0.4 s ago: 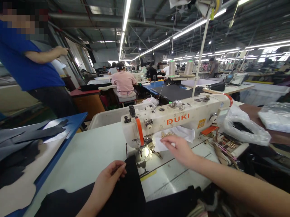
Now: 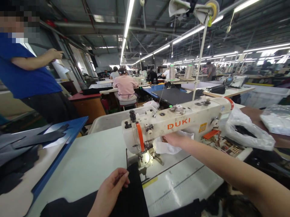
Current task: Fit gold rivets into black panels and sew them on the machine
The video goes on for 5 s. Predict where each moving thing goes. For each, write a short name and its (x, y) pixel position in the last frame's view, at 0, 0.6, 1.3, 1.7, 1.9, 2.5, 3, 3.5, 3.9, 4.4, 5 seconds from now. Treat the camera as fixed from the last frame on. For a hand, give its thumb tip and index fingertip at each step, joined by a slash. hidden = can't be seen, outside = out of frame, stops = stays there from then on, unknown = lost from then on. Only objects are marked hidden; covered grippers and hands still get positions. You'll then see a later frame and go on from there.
small gold ring fitting: hidden hidden (153, 169) (138, 172) (137, 173) (133, 175) (132, 175) (131, 176) (132, 183) (131, 180) (132, 184)
left hand: (129, 172)/(128, 176) (129, 173)/(129, 176) (129, 174)/(129, 177) (129, 175)/(130, 178) (130, 176)/(130, 178) (128, 179)/(130, 179) (130, 181)/(131, 184) (130, 178)/(130, 180) (132, 179)/(129, 182) (130, 181)/(130, 178) (132, 185)/(128, 185)
right hand: (163, 137)/(161, 139) (164, 138)/(163, 139) (152, 168)/(153, 168) (137, 177)/(137, 175) (138, 176)/(135, 175) (132, 175)/(133, 173) (135, 174)/(131, 177) (135, 177)/(130, 176) (130, 182)/(132, 182) (130, 180)/(133, 179) (129, 191)/(132, 182)

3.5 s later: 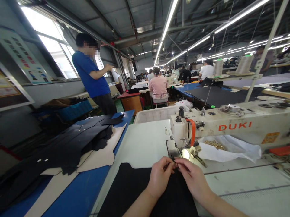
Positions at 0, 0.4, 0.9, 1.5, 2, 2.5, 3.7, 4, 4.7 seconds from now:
small gold ring fitting: (175, 162) (176, 168) (175, 165) (177, 168) (178, 169) (180, 168) (182, 171) stops
left hand: (174, 163)/(174, 165) (177, 164)/(173, 166) (176, 165)/(174, 164) (177, 170)/(173, 168) (179, 170)/(175, 169) (181, 169)/(179, 166) (182, 170)/(182, 172) (181, 170)/(181, 172) (175, 164)/(177, 159)
right hand: (179, 164)/(174, 161) (175, 166)/(175, 167) (176, 164)/(176, 165) (176, 173)/(177, 167) (181, 170)/(182, 172) (181, 169)/(183, 171) (184, 171)/(183, 170) (184, 171)/(182, 171) (187, 172)/(188, 174)

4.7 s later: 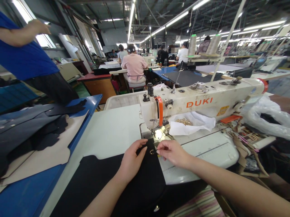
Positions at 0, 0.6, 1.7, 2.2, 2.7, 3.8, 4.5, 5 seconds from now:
black fabric panel: (127, 188) (127, 188) (127, 188) (127, 188) (132, 190) (133, 186) stops
left hand: (146, 148)/(148, 142) (148, 150)/(151, 147) (151, 149)/(154, 151) (152, 149)/(154, 151) (151, 149)/(154, 151) (153, 149)/(154, 149) stops
right hand: (157, 152)/(158, 154) (154, 149)/(153, 151) (157, 147)/(155, 149) (157, 150)/(157, 152) (163, 169)/(157, 167) (160, 171)/(154, 166) stops

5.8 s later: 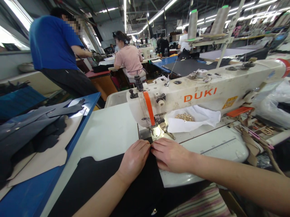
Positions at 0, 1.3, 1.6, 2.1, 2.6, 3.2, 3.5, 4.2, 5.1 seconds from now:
black fabric panel: (127, 190) (126, 193) (127, 191) (132, 177) (132, 169) (133, 167) (133, 168) (132, 177) (131, 180)
left hand: (149, 148)/(153, 147) (148, 152)/(153, 148) (149, 151)/(153, 147) (151, 142)/(154, 139) (151, 140)/(154, 137) (151, 138)/(154, 136) (150, 138)/(154, 135) (150, 144)/(155, 140) (151, 143)/(154, 140)
right hand: (156, 163)/(152, 154) (155, 164)/(151, 161) (155, 164)/(151, 160) (157, 153)/(153, 150) (156, 150)/(153, 148) (156, 148)/(154, 147) (156, 148)/(155, 147) (159, 150)/(153, 150) (155, 130)/(154, 130)

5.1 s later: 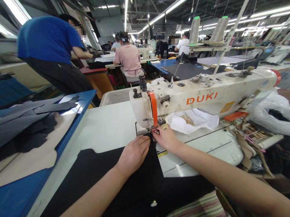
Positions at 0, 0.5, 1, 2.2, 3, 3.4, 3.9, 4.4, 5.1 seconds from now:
black fabric panel: (128, 184) (128, 184) (129, 183) (129, 179) (129, 181) (129, 182) (129, 182) (130, 182) (131, 172)
left hand: (149, 145)/(152, 142) (149, 145)/(152, 141) (150, 145)/(153, 141) (150, 141)/(152, 142) (150, 142)/(153, 141) (149, 144)/(153, 141) (149, 149)/(152, 141) (149, 148)/(153, 140) (150, 143)/(153, 135)
right hand: (153, 131)/(152, 131) (160, 127)/(160, 127) (162, 154)/(162, 154) (155, 159)/(154, 159) (155, 155)/(152, 149) (155, 153)/(153, 149) (155, 154)/(153, 148) (155, 154)/(154, 153) (154, 148)/(155, 148)

